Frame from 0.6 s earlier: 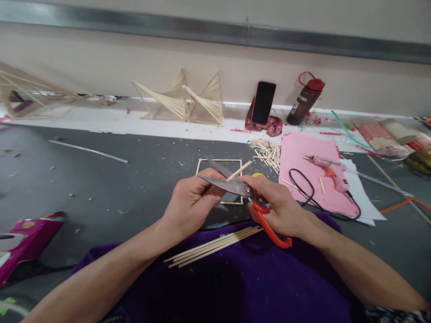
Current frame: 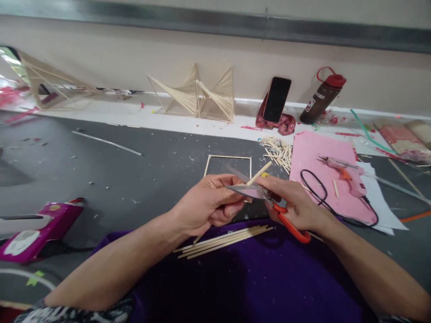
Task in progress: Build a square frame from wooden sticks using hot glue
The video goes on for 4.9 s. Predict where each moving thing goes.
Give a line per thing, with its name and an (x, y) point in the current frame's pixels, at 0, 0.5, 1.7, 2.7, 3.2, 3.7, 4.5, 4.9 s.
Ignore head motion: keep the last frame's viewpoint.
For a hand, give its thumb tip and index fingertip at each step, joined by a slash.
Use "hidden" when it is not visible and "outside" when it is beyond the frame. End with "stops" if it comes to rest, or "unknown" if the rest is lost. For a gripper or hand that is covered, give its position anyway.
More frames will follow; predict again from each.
scissors with red and yellow handles: (268, 196) (263, 184) (267, 188) (267, 195) (268, 195) (276, 266) stops
thin wooden stick: (234, 201) (233, 175) (232, 177) (233, 190) (233, 193) (216, 164) (227, 193) (228, 194)
left hand: (252, 194)/(243, 198) (239, 174)/(238, 179) (242, 176)/(238, 182) (247, 186)/(244, 191) (250, 190)/(243, 196) (227, 159)/(228, 160) (245, 195)/(247, 199) (246, 194)/(247, 197)
right hand: (271, 205)/(251, 186) (262, 200)/(251, 177) (266, 198)/(252, 179) (268, 205)/(251, 184) (265, 208)/(252, 184) (295, 274)/(263, 243) (255, 194)/(249, 188) (254, 196)/(250, 193)

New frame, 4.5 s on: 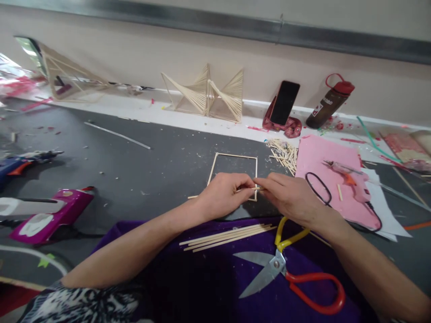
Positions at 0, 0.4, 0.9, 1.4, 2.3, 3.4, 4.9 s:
thin wooden stick: (234, 189) (235, 191) (235, 193) (235, 186) (244, 203) (290, 173) (259, 165)
left hand: (253, 191)/(255, 196) (253, 191)/(254, 195) (253, 191)/(250, 196) (256, 182)/(259, 183) (264, 192)/(267, 185) (257, 194)/(255, 197) (203, 185)/(208, 187)
right hand: (262, 191)/(255, 186) (260, 194)/(256, 192) (260, 193)/(260, 198) (288, 171)/(280, 169) (275, 185)/(269, 186) (325, 152)/(320, 154) (251, 169)/(246, 173)

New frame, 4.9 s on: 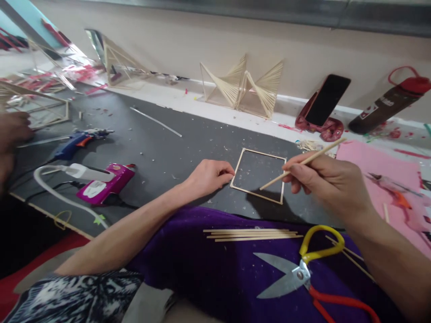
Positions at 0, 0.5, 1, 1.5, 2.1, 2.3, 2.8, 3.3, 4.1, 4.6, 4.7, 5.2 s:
thin wooden stick: (302, 164) (248, 161) (249, 163) (327, 125) outside outside hidden (357, 124) (300, 186) stops
square wooden stick frame: (260, 176) (260, 176) (260, 176) (259, 170) (264, 161) (266, 147) (254, 159) (247, 156) (247, 150) (254, 159) (257, 161) (253, 177)
left hand: (230, 177)/(234, 179) (227, 185)/(229, 187) (230, 186)/(230, 186) (250, 192)/(256, 190) (250, 180)/(250, 179) (243, 158)/(243, 158) (234, 161)/(236, 158) (227, 156)/(229, 154) (226, 154)/(227, 153) (233, 160)/(234, 159) (234, 162)/(235, 162) (226, 146)/(229, 147)
right hand: (292, 168)/(284, 171) (253, 168)/(252, 178) (253, 172)/(251, 181) (311, 132)/(301, 137) (359, 115)/(342, 121) outside outside/(419, 90) (328, 134)/(326, 144) (274, 165)/(273, 167) (293, 137)/(283, 138) (298, 135)/(287, 138) (284, 146)/(277, 151)

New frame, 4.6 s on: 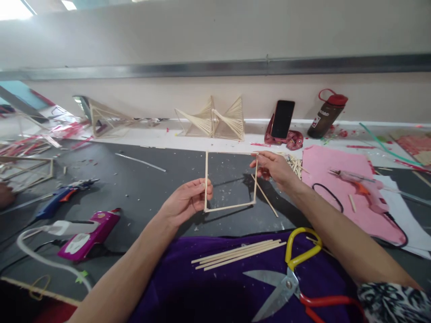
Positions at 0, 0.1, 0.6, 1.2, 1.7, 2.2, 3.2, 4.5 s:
square wooden stick frame: (231, 180) (234, 182) (232, 198) (234, 193) (226, 158) (227, 167) (212, 166) (220, 160)
left hand: (209, 187)/(211, 186) (211, 189)/(213, 187) (203, 175)/(208, 175) (200, 174)/(206, 172) (231, 201)/(231, 195) (224, 198)/(226, 199) (219, 193)/(220, 193) (224, 195)/(224, 196)
right hand: (256, 157)/(251, 158) (259, 155)/(254, 157) (252, 165)/(249, 170) (256, 163)/(253, 167) (268, 149)/(263, 153) (244, 188)/(236, 177) (240, 205)/(242, 209) (263, 158)/(259, 154)

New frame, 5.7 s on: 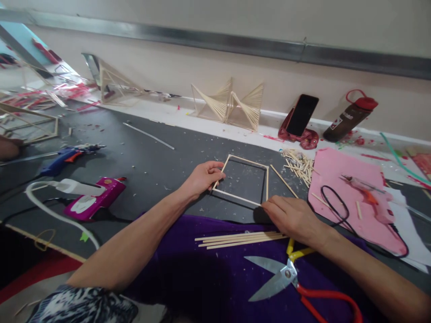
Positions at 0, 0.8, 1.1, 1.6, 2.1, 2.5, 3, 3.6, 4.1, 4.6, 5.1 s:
square wooden stick frame: (242, 180) (193, 142) (184, 139) (172, 133) (170, 133) (173, 133) (186, 137) (191, 140) stops
left hand: (226, 176)/(225, 167) (181, 143)/(178, 135) (175, 140)/(171, 130) (172, 137)/(168, 127) (171, 137)/(167, 126) (177, 140)/(173, 127) (188, 145)/(186, 132) (192, 146)/(190, 134) stops
right hand: (269, 212)/(264, 210) (223, 183)/(220, 165) (223, 201)/(216, 181) (219, 159)/(221, 146) (210, 168)/(208, 153) (256, 153)/(254, 146) (252, 168)/(250, 171) (269, 151)/(259, 153) (257, 175)/(254, 172) (250, 168)/(248, 170) (247, 174)/(245, 177)

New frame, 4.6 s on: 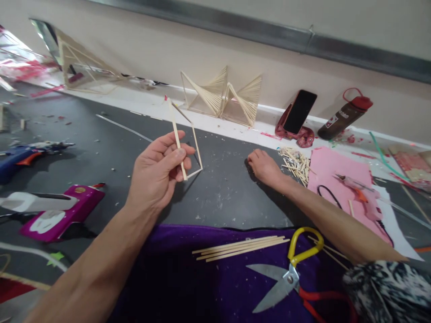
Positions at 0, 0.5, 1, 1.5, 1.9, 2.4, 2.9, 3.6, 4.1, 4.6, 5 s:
square wooden stick frame: (185, 142) (187, 143) (182, 142) (185, 144) (183, 145) (184, 143) (183, 144) (186, 144) (179, 141) stops
right hand: (249, 170)/(246, 171) (246, 176)/(244, 178) (229, 184)/(228, 185) (230, 187)/(227, 189) (228, 192)/(228, 196) (232, 191)/(231, 190) (228, 182)/(230, 181) (254, 185)/(249, 184) (232, 194)/(230, 197) (223, 193)/(223, 194) (202, 220)/(205, 221)

